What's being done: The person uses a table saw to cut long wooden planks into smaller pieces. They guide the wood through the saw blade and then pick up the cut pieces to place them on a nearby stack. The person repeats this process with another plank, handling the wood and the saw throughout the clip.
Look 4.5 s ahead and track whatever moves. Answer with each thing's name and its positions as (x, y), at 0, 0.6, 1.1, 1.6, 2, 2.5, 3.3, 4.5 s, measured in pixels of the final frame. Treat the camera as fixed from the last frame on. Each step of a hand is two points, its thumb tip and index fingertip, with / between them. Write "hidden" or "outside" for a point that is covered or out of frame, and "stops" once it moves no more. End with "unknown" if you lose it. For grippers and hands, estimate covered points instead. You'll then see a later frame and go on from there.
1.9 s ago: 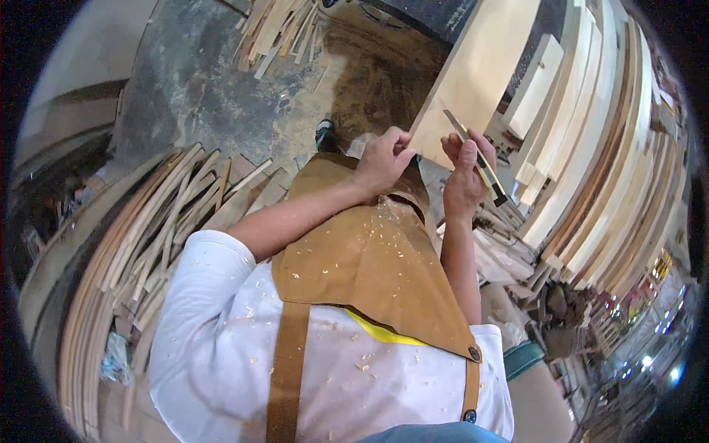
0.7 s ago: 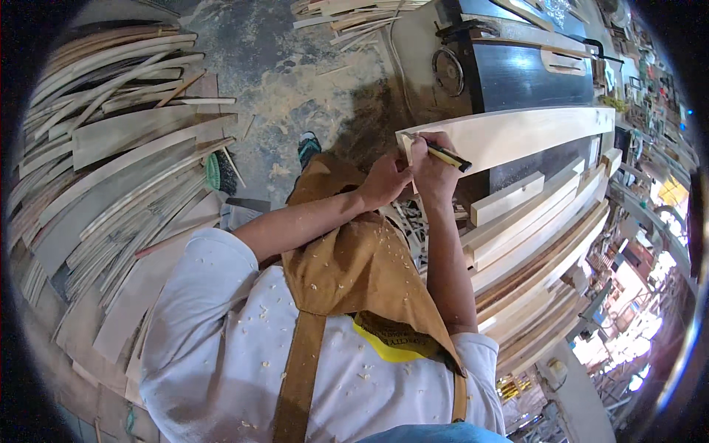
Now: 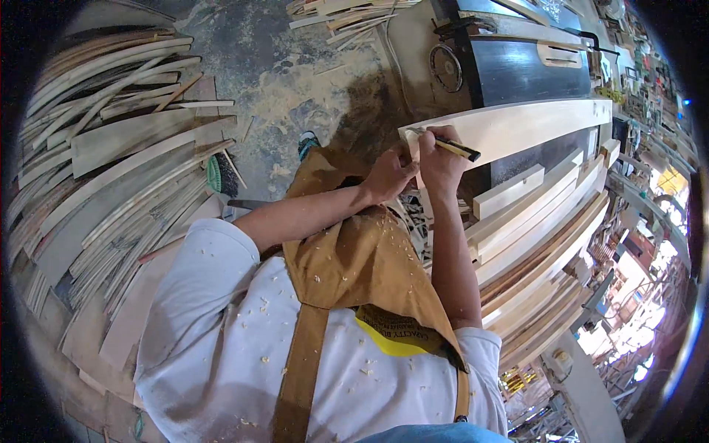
long pale wooden plank: (532, 122) (532, 122) (532, 124) (533, 117) (533, 117) (533, 117) (526, 110) (349, 110)
yellow and black utility knife: (450, 145) (450, 143) (440, 153) (405, 146) (425, 83) outside outside outside
left hand: (420, 166)/(418, 151) (420, 165)/(419, 152) (413, 157)/(406, 139) (397, 138)/(395, 126) (386, 97)/(390, 106) outside (398, 124)/(399, 109) (89, 246)/(90, 241)
right hand: (427, 133)/(427, 134) (424, 136)/(424, 136) (423, 140)/(423, 137) (415, 143)/(412, 130) (416, 83)/(434, 43) (457, 110)/(462, 95) (442, 146)/(432, 142) (462, 99)/(474, 101)

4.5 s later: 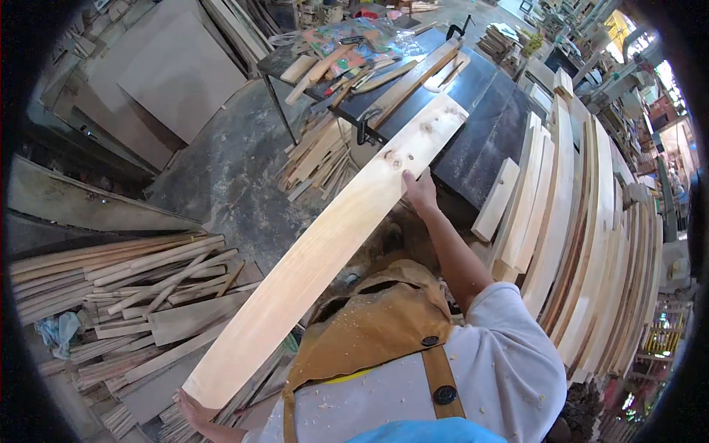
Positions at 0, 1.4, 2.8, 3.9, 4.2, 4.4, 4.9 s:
long pale wooden plank: (338, 233) (339, 198) (356, 179) (367, 164) (373, 160) (377, 156) (382, 149)
left hand: (179, 387)/(179, 387) (198, 365)/(199, 370) (209, 344)/(210, 352) (220, 328)/(222, 335) (222, 316)/(225, 330) (230, 305)/(230, 324) (238, 300)/(240, 308)
right hand: (405, 172)/(418, 167) (406, 139)/(419, 140) (417, 129)/(425, 129) (416, 128)/(425, 130) (418, 127)/(429, 130) stops

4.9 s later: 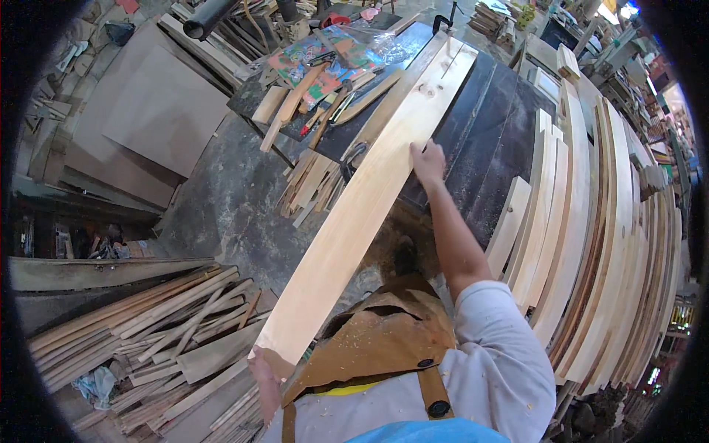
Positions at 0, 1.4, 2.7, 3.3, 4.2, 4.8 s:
long pale wooden plank: (377, 181) (389, 160) (403, 141) (410, 126) (406, 133) (418, 117)
left hand: (255, 346)/(259, 351) (279, 315)/(281, 317) (297, 286)/(298, 290) (304, 283)/(307, 289) (325, 273)/(329, 269) (341, 243)/(345, 235)
right hand: (413, 146)/(424, 146) (410, 151)/(422, 151) (422, 131)/(434, 133) (421, 139)/(434, 140) (419, 147)/(429, 148) (432, 124)/(440, 127)

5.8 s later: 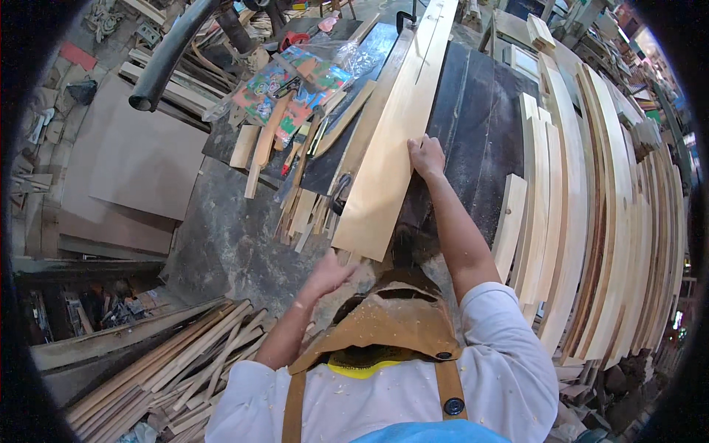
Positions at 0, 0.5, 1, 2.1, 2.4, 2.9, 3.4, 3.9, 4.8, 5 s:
long pale wooden plank: (404, 113) (399, 122) (401, 122) (415, 82) (415, 83) (414, 74) (419, 65) (420, 65) (424, 56) (425, 54)
left hand: (353, 262)/(346, 257) (342, 250)/(350, 218) (337, 241)/(349, 213) (354, 194)/(364, 170) (357, 189)/(369, 163) (363, 173)/(375, 149) (370, 152)/(381, 129) (378, 135)/(387, 116) (382, 123)/(391, 104) (383, 120)/(393, 102)
right hand: (411, 140)/(422, 142) (410, 141)/(422, 140) (405, 175)/(412, 175) (407, 162)/(412, 165) (413, 159)/(418, 163) (418, 143)/(422, 150) (424, 125)/(426, 133) (428, 111)/(432, 118) (431, 100)/(435, 108) (432, 98)/(436, 106)

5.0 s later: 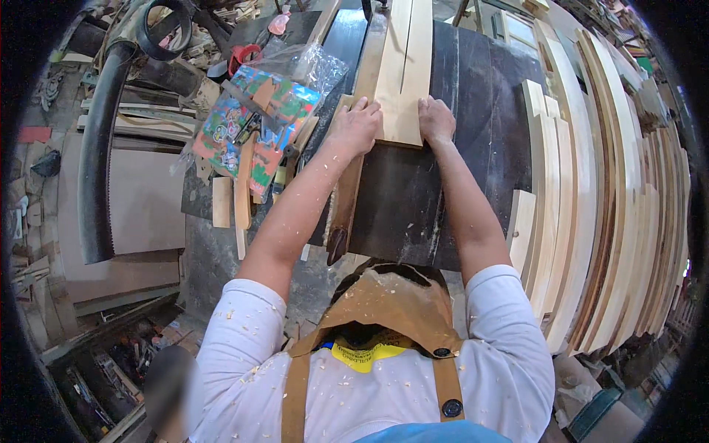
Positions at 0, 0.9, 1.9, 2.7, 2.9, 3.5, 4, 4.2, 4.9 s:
long pale wooden plank: (407, 47) (409, 32) (410, 15) (451, 107) (457, 143) (460, 174) (448, 186) stops
yellow and black utility knife: (297, 179) (297, 179) (297, 179) (297, 179) (297, 179) (297, 179) (297, 179) (297, 179) (306, 210)
left hand: (368, 138)/(377, 115) (373, 109)/(381, 89) (374, 75)/(377, 60) (427, 267)/(419, 262) (408, 319)/(401, 313) (408, 336)/(401, 332) (394, 333)/(388, 331) (395, 335)/(389, 333) (361, 328)/(362, 329)
right hand: (421, 100)/(427, 105) (424, 76)/(430, 82) (426, 62)/(430, 68) (463, 212)/(461, 198) (441, 274)/(441, 264) (441, 291)/(433, 289) (416, 299)/(431, 299) (354, 271)/(364, 263) (313, 223)/(316, 213)

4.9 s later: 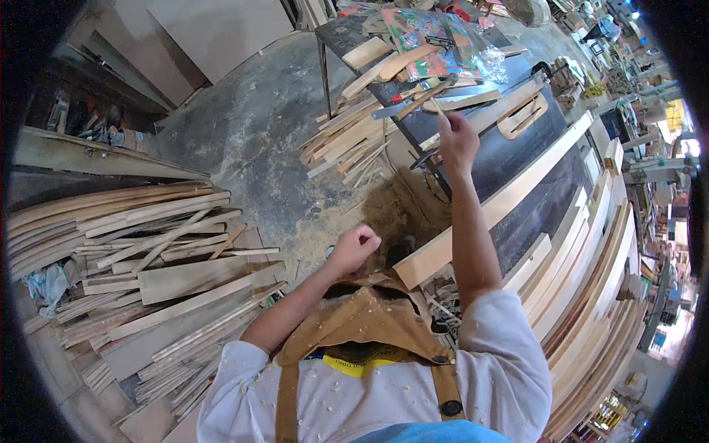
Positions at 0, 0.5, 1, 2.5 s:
long pale wooden plank: (514, 192) (514, 192) (514, 192) (497, 212)
yellow and black utility knife: (441, 114) (413, 228) (435, 271) (422, 281)
left hand: (379, 240)/(375, 243) (415, 234)/(419, 238) (419, 248)/(426, 254) (405, 279)/(411, 279)
right hand: (445, 124)/(448, 122) (411, 256)/(408, 255) (424, 259)/(435, 248) (411, 270)/(412, 267)

